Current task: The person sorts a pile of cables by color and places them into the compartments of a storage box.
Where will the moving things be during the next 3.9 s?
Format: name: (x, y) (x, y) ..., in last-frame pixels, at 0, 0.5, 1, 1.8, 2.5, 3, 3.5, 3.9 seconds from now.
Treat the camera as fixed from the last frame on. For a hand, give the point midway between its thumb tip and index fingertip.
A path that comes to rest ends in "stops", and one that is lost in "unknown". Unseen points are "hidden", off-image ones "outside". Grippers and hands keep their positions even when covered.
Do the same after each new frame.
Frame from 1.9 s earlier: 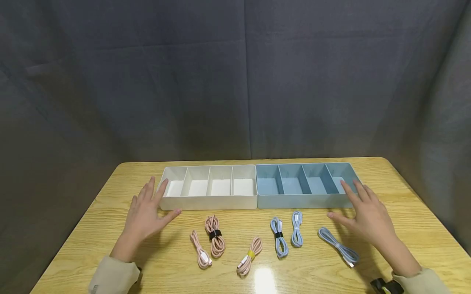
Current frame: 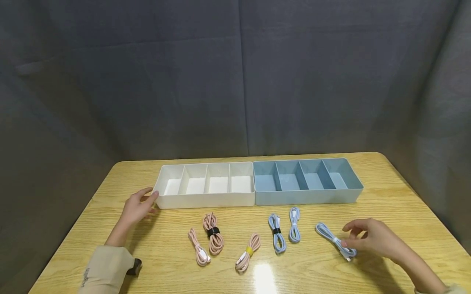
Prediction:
light blue coiled cable: (336, 241) (335, 241) (335, 240) (327, 227) (313, 209) (305, 195) (294, 183) (284, 176)
right hand: (336, 232) (335, 242) (335, 246) (326, 233) (313, 213) (305, 202) (295, 191) (286, 183)

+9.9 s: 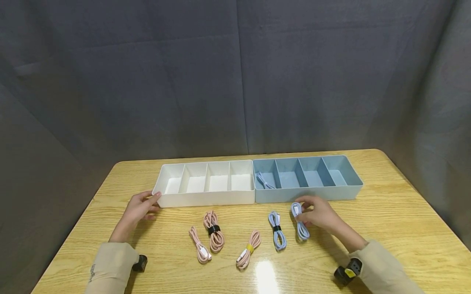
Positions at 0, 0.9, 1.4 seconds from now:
light blue cable with white plug: (300, 221) (302, 208) (299, 196)
right hand: (292, 206) (295, 194) (293, 184)

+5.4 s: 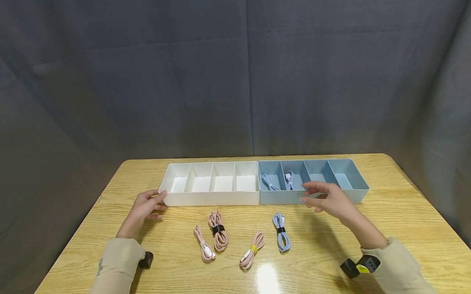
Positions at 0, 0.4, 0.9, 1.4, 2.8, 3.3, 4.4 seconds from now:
blue cable with black strap: (281, 232) (281, 232) (281, 232) (281, 232) (282, 230) (284, 226) (294, 213)
right hand: (299, 190) (297, 199) (290, 208) (282, 214) (277, 218) (280, 214) (292, 201)

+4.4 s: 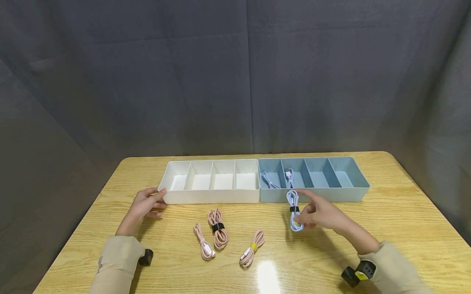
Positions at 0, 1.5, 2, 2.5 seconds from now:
blue cable with black strap: (294, 211) (316, 176) (321, 168) (325, 168)
right hand: (292, 200) (314, 169) (317, 162) (321, 161)

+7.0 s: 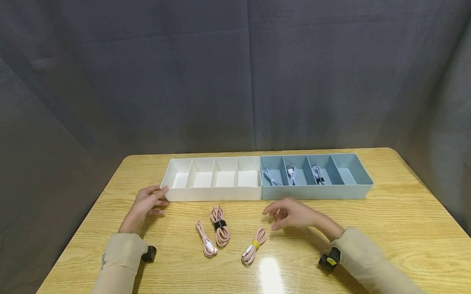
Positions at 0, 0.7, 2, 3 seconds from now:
pink cable with yellow strap: (255, 245) (255, 245) (261, 245) (252, 213)
right hand: (266, 218) (260, 226) (270, 228) (267, 207)

